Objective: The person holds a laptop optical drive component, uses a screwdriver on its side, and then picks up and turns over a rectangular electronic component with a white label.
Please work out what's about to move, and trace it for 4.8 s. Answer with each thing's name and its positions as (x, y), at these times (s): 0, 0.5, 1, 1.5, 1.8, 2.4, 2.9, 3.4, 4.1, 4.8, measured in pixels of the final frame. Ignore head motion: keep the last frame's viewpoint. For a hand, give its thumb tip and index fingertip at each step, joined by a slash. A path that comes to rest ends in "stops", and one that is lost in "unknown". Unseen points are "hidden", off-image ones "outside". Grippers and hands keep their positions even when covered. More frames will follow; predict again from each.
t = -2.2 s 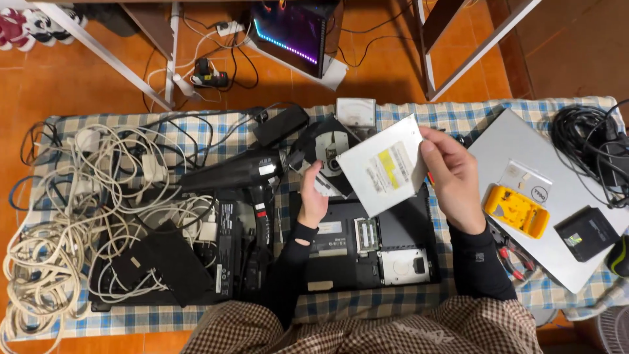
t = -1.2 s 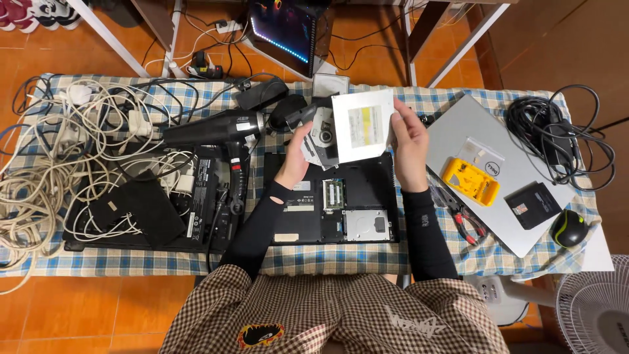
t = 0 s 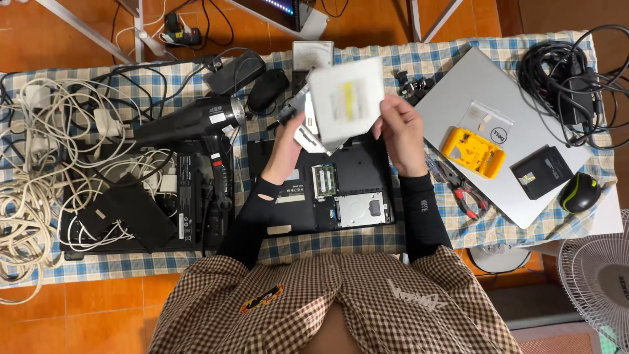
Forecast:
silver optical drive cover with yellow and white label: (347, 100) (343, 91) (329, 109) (323, 120) (323, 120) (326, 115) (325, 115) (329, 126) (335, 140) (327, 155)
laptop optical drive body with black bezel: (313, 126) (301, 100) (318, 110) (319, 122) (319, 120) (322, 116) (321, 116) (326, 127) (330, 140) (322, 156)
left hand: (296, 116)/(311, 109) (271, 111)/(305, 91) (287, 111)/(304, 95) (291, 116)/(303, 97) (289, 116)/(300, 97) (300, 125)/(307, 102) (298, 125)/(305, 103) (304, 128)/(310, 107) (299, 133)/(322, 119) (302, 133)/(337, 132)
right hand: (387, 103)/(377, 97) (373, 114)/(366, 106) (363, 122)/(358, 104) (357, 130)/(355, 112) (355, 130)/(354, 109) (355, 129)/(358, 103) (353, 132)/(362, 102) (333, 162)/(361, 107) (326, 178)/(344, 118) (320, 194)/(331, 136)

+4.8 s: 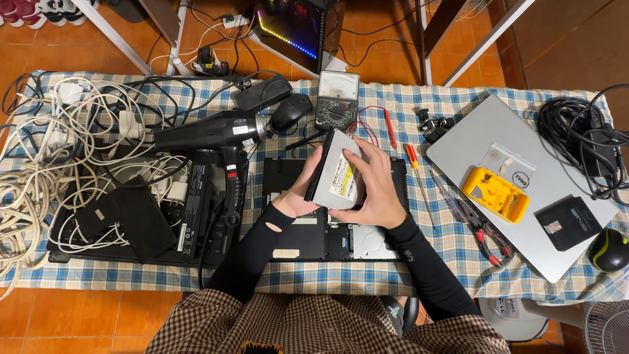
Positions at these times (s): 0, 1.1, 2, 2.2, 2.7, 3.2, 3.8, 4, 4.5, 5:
left hand: (317, 150)/(351, 153) (317, 149)/(349, 147) (319, 149)/(352, 150) (319, 150)/(351, 150) (322, 153)/(353, 157) (323, 155)/(354, 160) (323, 157)/(352, 159) (322, 157)/(353, 159) (321, 161)/(354, 166) (308, 155)/(348, 153)
right hand: (330, 212)/(347, 152) (330, 213)/(346, 151) (330, 211)/(347, 148) (330, 212)/(346, 149) (331, 214)/(347, 152) (331, 213)/(347, 154) (331, 214)/(347, 154) (330, 213)/(347, 154) (330, 214)/(344, 158) (330, 237)/(348, 174)

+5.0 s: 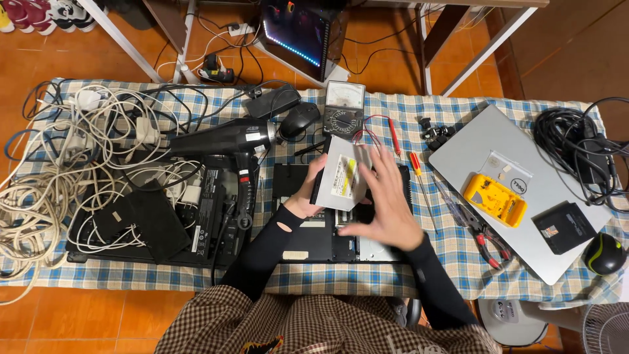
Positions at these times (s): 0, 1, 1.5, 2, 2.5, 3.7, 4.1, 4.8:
silver optical drive cover with yellow and white label: (341, 175) (332, 158) (332, 154) (331, 156) (327, 155) (331, 158) (326, 167) (332, 168)
laptop optical drive body with black bezel: (338, 175) (329, 158) (329, 154) (328, 156) (325, 155) (328, 158) (324, 167) (329, 168)
left hand: (321, 154)/(358, 154) (298, 134)/(351, 128) (300, 132)/(351, 126) (298, 134)/(349, 128) (294, 132)/(345, 125) (295, 137)/(338, 132) (295, 145)/(336, 141) (290, 153)/(343, 144)
right hand: (342, 233)/(361, 172) (351, 263)/(350, 258) (354, 268)/(352, 263) (353, 273)/(351, 267) (357, 278)/(355, 271) (335, 216)/(347, 134) (331, 215)/(329, 128) (337, 215)/(331, 131)

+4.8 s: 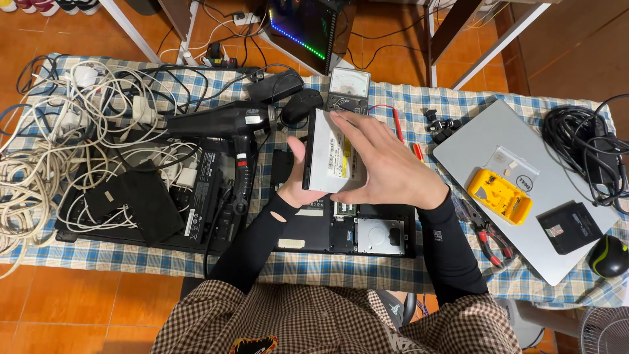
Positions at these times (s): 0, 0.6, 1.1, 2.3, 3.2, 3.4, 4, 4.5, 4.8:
silver optical drive cover with yellow and white label: (333, 154) (332, 152) (334, 151) (332, 134) (347, 148) (345, 143) (363, 137) (360, 129) (359, 130)
laptop optical drive body with black bezel: (330, 154) (329, 152) (331, 151) (330, 135) (344, 148) (342, 143) (360, 136) (358, 128) (356, 129)
left hand: (290, 138)/(346, 132) (294, 138)/(342, 132) (297, 140)/(343, 132) (288, 113)/(355, 114) (312, 130)/(336, 130) (325, 143)/(336, 136) (337, 145)/(337, 123) (329, 134)/(326, 110) (324, 130)/(326, 111)
right hand: (337, 201)/(335, 113) (337, 201)/(336, 111) (336, 199)/(337, 109) (363, 162)/(376, 144) (379, 167)/(379, 163) (382, 162)/(378, 155) (396, 145)/(381, 138) (391, 148)/(384, 134) (390, 148)/(379, 137)

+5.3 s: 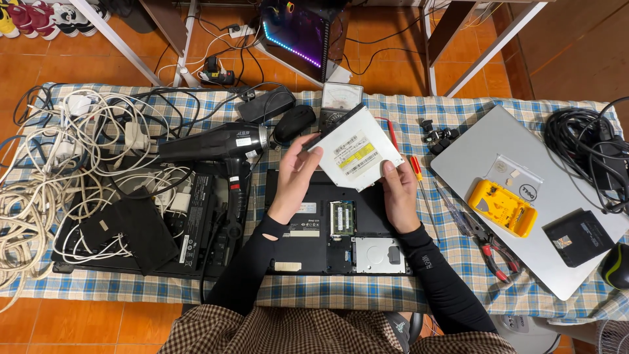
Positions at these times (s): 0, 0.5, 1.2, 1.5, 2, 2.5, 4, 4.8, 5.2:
silver optical drive cover with yellow and white label: (355, 150) (349, 163) (350, 169) (351, 170) (350, 172) (349, 175) (351, 173) (350, 172) (346, 175)
laptop optical drive body with black bezel: (352, 149) (346, 162) (347, 169) (348, 170) (347, 172) (346, 175) (348, 173) (347, 173) (343, 175)
left hand: (321, 150)/(323, 133) (323, 151)/(324, 134) (322, 152)/(326, 146) (323, 152)/(327, 150) (324, 152)/(328, 149) (325, 152)/(333, 152) (328, 153)/(328, 140) (326, 153)/(324, 135) (323, 150)/(329, 154)
right hand: (390, 165)/(379, 152) (387, 165)/(376, 173) (393, 166)/(375, 172) (395, 165)/(374, 165) (391, 166)/(372, 171) (391, 166)/(375, 175) (390, 164)/(369, 165) (384, 167)/(368, 172) (380, 170)/(366, 179)

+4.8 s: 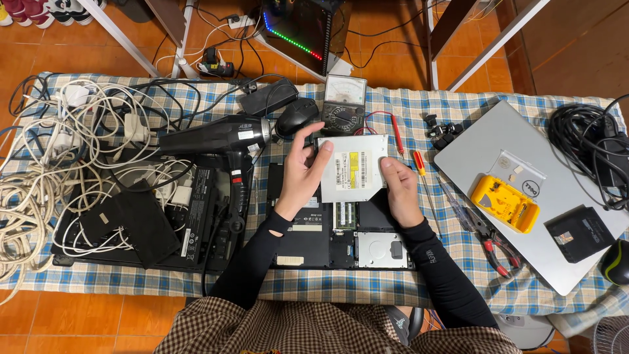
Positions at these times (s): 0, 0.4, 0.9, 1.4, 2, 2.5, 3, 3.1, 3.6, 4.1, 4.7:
silver optical drive cover with yellow and white label: (353, 168) (349, 171) (347, 171) (360, 152) (368, 147) stops
laptop optical drive body with black bezel: (350, 168) (346, 171) (344, 171) (357, 152) (365, 146) stops
left hand: (329, 148)/(327, 129) (326, 145)/(332, 149) (325, 144)/(330, 149) (330, 149)/(336, 140) (339, 157)/(339, 131) (345, 165)/(340, 129) stops
right hand: (387, 163)/(371, 168) (383, 166)/(368, 175) (376, 171)/(362, 165) (390, 161)/(375, 150) (401, 157)/(383, 142) (406, 153)/(390, 140) stops

